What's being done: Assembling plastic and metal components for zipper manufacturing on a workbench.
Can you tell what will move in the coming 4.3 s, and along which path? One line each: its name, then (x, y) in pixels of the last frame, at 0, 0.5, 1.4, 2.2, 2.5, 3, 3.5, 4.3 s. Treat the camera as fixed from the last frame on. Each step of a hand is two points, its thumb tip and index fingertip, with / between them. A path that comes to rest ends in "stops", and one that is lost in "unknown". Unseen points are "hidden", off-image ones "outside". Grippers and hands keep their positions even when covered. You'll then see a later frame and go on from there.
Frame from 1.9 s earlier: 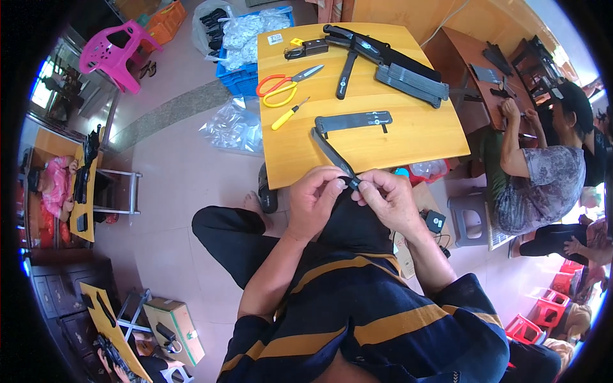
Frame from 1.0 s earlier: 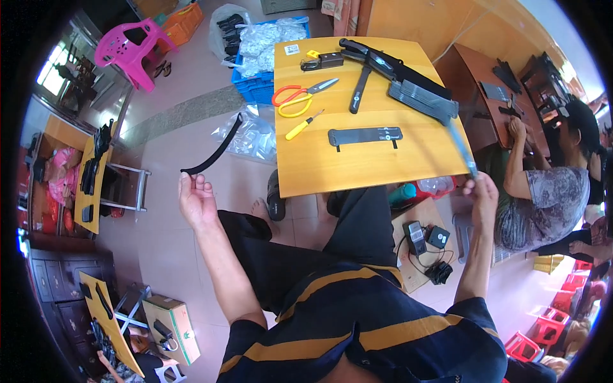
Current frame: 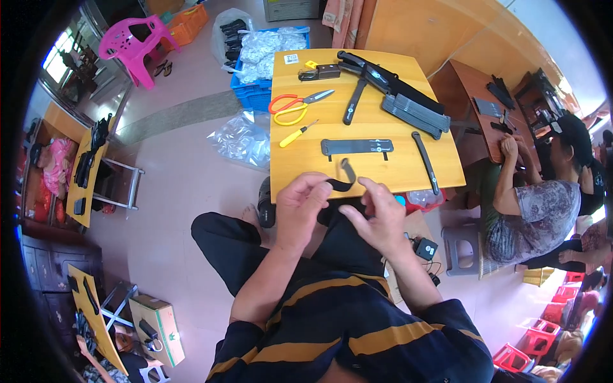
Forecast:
black flexible strip with logo: (347, 183) (341, 207) (358, 201) (365, 174) (371, 168) (366, 167) (363, 161) (357, 160)
left hand: (326, 187)/(329, 180) (319, 199)/(308, 176) (319, 202)/(321, 195) (324, 175)/(320, 170) (326, 175)/(323, 171) (325, 170)/(318, 169) (323, 168)/(321, 163) (323, 168)/(325, 161)
right hand: (343, 208)/(360, 180) (362, 185)/(353, 183) (380, 189)/(378, 180) (394, 173)/(394, 170) (400, 169)/(402, 164) (399, 166)/(400, 159) (393, 158)/(394, 156) (392, 161)/(392, 157)

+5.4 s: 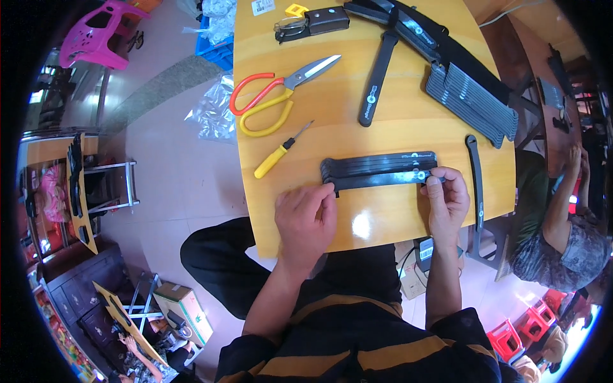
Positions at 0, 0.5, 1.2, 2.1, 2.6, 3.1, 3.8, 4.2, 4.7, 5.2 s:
left hand: (328, 195)/(330, 189) (332, 191)/(332, 187) (331, 191)/(332, 188) (330, 190)/(331, 187) (330, 190)/(330, 186) (329, 188)/(329, 184) (316, 211)/(319, 192) (322, 207)/(330, 178) (324, 208)/(330, 178) (320, 200)/(327, 174)
right hand: (431, 177)/(433, 171) (429, 171)/(430, 167) (430, 171)/(431, 167) (425, 171)/(430, 168) (426, 169)/(430, 166) (424, 172)/(432, 168) (366, 209)/(368, 194) (342, 214)/(343, 177) (343, 220)/(365, 171) unknown

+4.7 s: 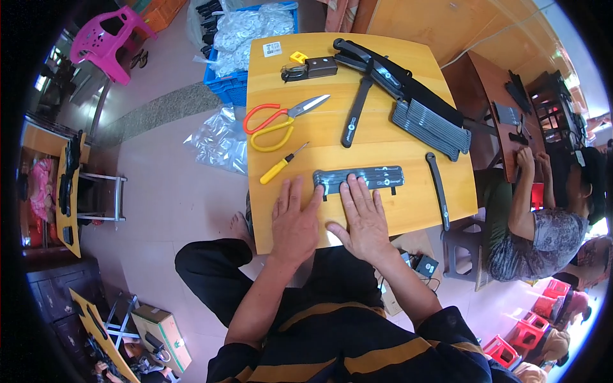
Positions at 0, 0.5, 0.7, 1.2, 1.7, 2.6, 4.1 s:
thin stack of black strips: (440, 190) (440, 190) (440, 190) (440, 190) (440, 190) (440, 190) (371, 262)
left hand: (313, 216)/(318, 190) (309, 209)/(316, 187) (309, 207)/(316, 185) (307, 204)/(313, 181) (362, 219)/(367, 184) (318, 227)/(305, 189) (349, 258)/(349, 248)

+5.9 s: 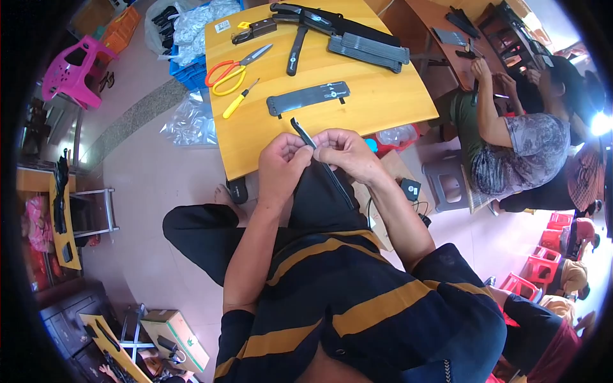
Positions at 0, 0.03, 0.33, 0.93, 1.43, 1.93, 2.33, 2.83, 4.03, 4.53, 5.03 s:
thin stack of black strips: (323, 161) (323, 161) (325, 163) (326, 163) (326, 161) (367, 136) (377, 123) (389, 98) (388, 100) (388, 100) (385, 106)
left hand: (308, 148)/(307, 146) (308, 148)/(307, 146) (309, 148)/(308, 147) (310, 147)/(307, 148) (313, 146)/(310, 146) (306, 160)/(300, 145) (279, 136)/(274, 118) (287, 132)/(284, 117) (284, 134)/(285, 120) (283, 128)/(283, 116) (243, 112)/(240, 96)
right hand: (314, 154)/(309, 147) (314, 154)/(309, 147) (316, 154)/(310, 147) (317, 152)/(311, 146) (319, 150)/(313, 146) (372, 119)/(364, 116) (381, 108)/(376, 104) (384, 98)/(387, 88) unknown

